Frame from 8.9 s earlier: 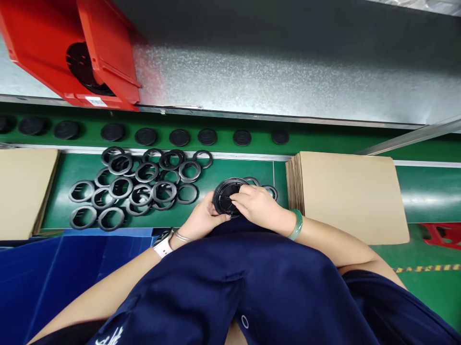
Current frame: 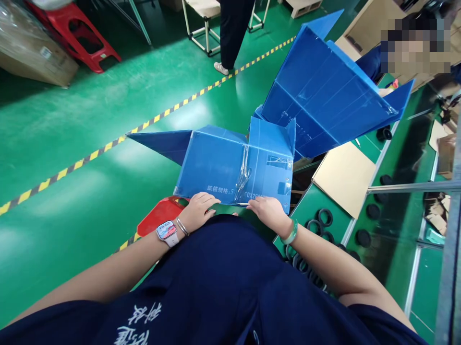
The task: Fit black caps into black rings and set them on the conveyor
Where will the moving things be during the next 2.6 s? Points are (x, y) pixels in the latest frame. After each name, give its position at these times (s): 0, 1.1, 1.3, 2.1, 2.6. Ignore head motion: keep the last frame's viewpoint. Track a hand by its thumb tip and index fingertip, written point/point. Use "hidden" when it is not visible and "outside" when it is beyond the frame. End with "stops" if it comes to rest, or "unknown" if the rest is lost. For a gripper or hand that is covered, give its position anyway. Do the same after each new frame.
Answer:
metal tweezers: (243, 205) (267, 215) (269, 202) (299, 166) (280, 136)
blue corrugated plastic box: (234, 171) (240, 181) (240, 181) (277, 149) (275, 132)
left hand: (215, 209)/(220, 204) (208, 220)/(216, 216) (217, 222)/(222, 216) (278, 141)/(266, 145) (274, 118)/(262, 125)
right hand: (248, 207)/(255, 209) (272, 217)/(271, 218) (275, 208)/(274, 213) (304, 175)/(295, 169) (284, 145)/(277, 141)

